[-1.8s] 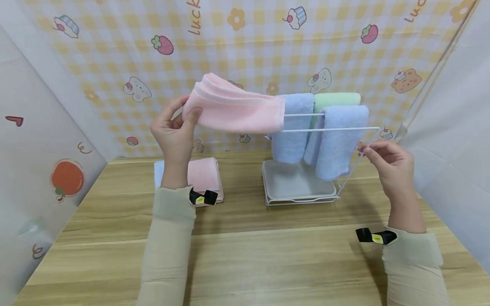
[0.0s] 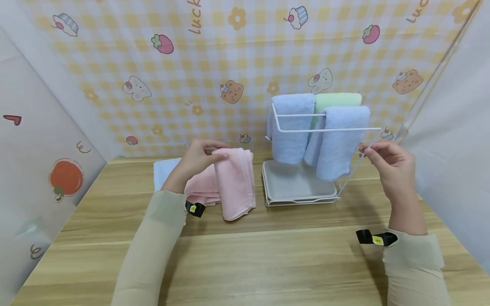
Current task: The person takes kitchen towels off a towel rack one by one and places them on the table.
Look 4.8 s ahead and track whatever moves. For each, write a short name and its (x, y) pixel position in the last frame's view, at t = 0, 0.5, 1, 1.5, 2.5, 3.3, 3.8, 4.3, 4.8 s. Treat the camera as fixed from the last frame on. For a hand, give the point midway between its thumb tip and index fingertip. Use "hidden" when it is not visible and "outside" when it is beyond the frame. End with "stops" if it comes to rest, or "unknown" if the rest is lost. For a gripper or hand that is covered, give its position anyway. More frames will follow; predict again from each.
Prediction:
pink towel: (235, 183) (235, 178) (234, 177) (236, 179) (224, 167) stops
left hand: (225, 152) (226, 146) (225, 147) (224, 153) (230, 134) (261, 108) (308, 102) (333, 103) (344, 104)

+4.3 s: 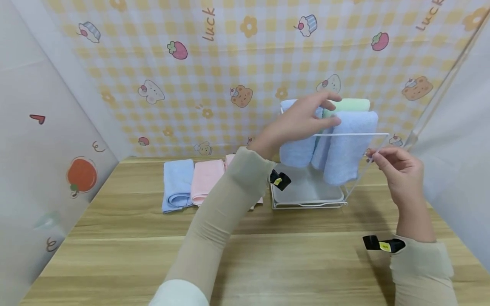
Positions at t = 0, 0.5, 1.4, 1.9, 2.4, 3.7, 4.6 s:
light blue towel: (347, 146) (347, 146) (342, 147) (341, 147) (339, 145) (348, 130) (344, 118)
left hand: (341, 108) (351, 109) (342, 117) (340, 116) (340, 115) (350, 101) (330, 106)

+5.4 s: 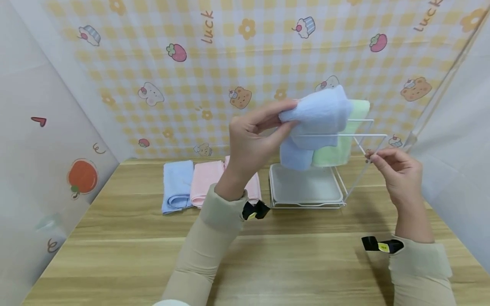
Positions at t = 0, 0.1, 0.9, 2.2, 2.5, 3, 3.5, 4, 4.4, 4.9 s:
light blue towel: (319, 116) (311, 116) (289, 121) (223, 166) (217, 171) (187, 193) (165, 230) (164, 252) (166, 239) (169, 228)
left hand: (292, 114) (284, 117) (247, 129) (198, 135) (192, 152) (162, 174) (145, 205) (151, 215) (158, 201) (164, 190)

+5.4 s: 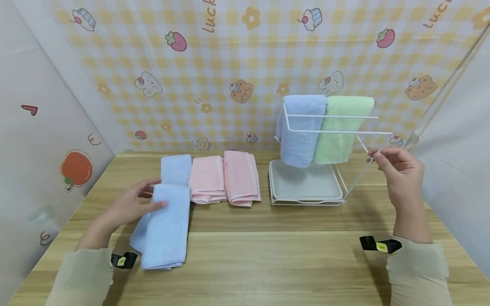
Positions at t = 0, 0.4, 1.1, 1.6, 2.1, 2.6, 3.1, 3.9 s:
light blue towel: (165, 226) (167, 231) (173, 229) (176, 235) (170, 232) (169, 235) (168, 236) (156, 230)
left hand: (160, 192) (163, 203) (163, 200) (160, 200) (158, 201) (160, 208) (155, 204) (190, 156)

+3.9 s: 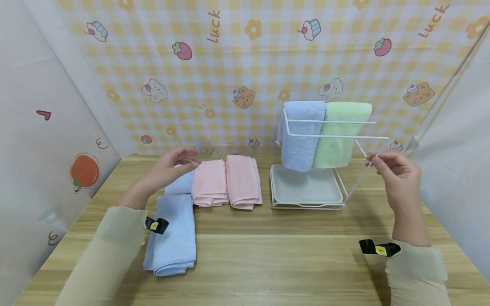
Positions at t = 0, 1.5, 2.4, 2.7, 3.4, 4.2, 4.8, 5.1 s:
light blue towel: (302, 135) (302, 135) (301, 135) (302, 134) (301, 128) (304, 123) (300, 99) (285, 84)
left hand: (194, 159) (283, 105) (292, 103) (292, 103) (295, 99) (298, 100) (287, 82) (270, 72)
right hand: (374, 159) (367, 158) (363, 161) stops

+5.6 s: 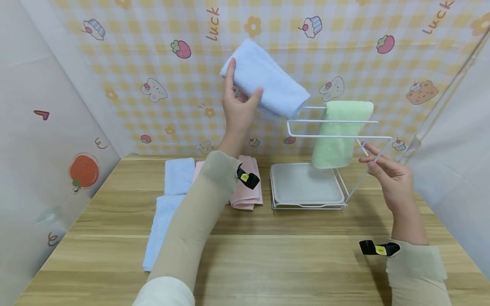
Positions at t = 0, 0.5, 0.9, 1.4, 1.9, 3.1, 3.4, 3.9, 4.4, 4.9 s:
light blue towel: (266, 81) (249, 87) (234, 95) (224, 114) (202, 143) (212, 206) (214, 217) (212, 222) (210, 228) (210, 229)
left hand: (244, 71) (225, 78) (212, 85) (200, 103) (176, 132) (196, 185) (204, 193) (202, 197) (202, 204) (199, 206)

